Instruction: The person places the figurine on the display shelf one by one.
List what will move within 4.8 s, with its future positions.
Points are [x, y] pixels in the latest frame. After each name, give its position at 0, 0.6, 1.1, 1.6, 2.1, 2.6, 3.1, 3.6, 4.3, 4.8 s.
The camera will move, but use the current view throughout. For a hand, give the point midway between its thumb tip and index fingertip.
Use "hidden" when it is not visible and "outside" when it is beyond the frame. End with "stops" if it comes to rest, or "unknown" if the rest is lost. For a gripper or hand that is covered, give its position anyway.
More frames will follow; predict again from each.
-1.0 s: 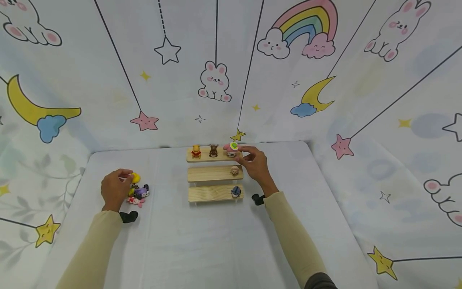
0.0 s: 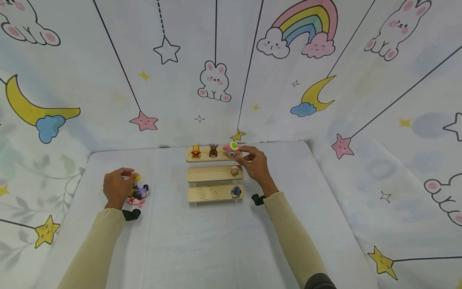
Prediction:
yellow duck figurine: [136, 177] [137, 176] [138, 174] [139, 174] [140, 173] [154, 166] [171, 166] [185, 169] [204, 175] [210, 176]
left hand: [133, 174] [133, 174] [135, 172] [137, 173] [138, 173] [152, 165] [168, 165] [184, 168] [203, 175] [211, 176]

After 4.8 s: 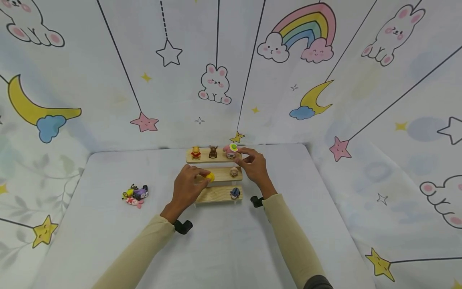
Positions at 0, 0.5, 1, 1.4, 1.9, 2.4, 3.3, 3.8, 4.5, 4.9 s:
left hand: [211, 177] [212, 176] [212, 176] [214, 175] [218, 173] [219, 173] [199, 175] [182, 175] [164, 177] [153, 180]

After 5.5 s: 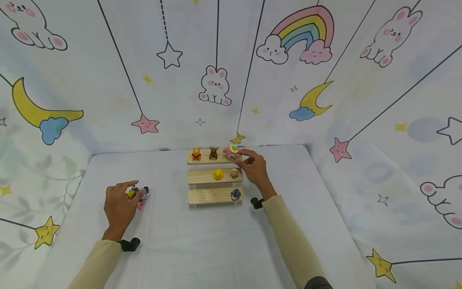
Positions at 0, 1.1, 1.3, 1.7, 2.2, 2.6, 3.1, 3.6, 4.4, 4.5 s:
purple and black figurine: [144, 193] [143, 195] [144, 194] [148, 188] [153, 182] [156, 179] [164, 180] [168, 179] [182, 176] [184, 177]
left hand: [139, 187] [137, 194] [139, 192] [142, 187] [146, 181] [150, 177] [161, 177] [167, 175] [183, 173] [186, 174]

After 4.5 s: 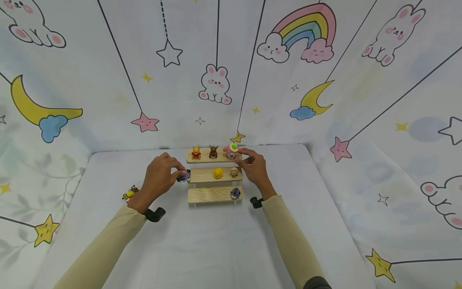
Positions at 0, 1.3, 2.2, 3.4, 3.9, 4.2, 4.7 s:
purple and black figurine: [184, 176] [195, 177] stops
left hand: [185, 173] [201, 173] [206, 171] [199, 176] [194, 176] [189, 175] [177, 176]

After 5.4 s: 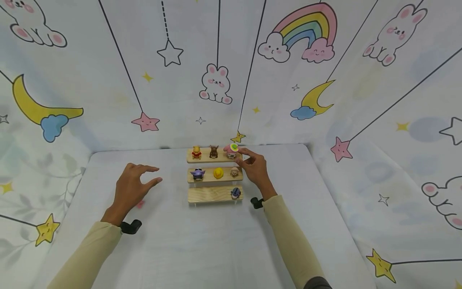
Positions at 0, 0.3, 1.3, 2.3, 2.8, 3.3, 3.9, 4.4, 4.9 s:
left hand: [160, 176] [152, 176] [134, 190] [136, 204] [132, 206] [138, 207] [133, 209] [134, 209] [143, 203]

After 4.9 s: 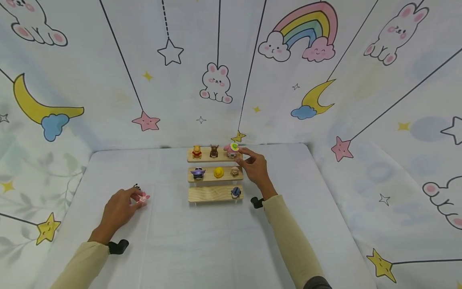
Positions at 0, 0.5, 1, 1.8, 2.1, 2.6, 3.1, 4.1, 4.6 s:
pink piglet figurine: [143, 198] [155, 194] [167, 191] [180, 185] [185, 186] [195, 187] [206, 187] [215, 191] [217, 191]
left hand: [144, 202] [156, 197] [168, 194] [183, 187] [189, 188] [198, 189] [210, 189] [219, 192] [221, 191]

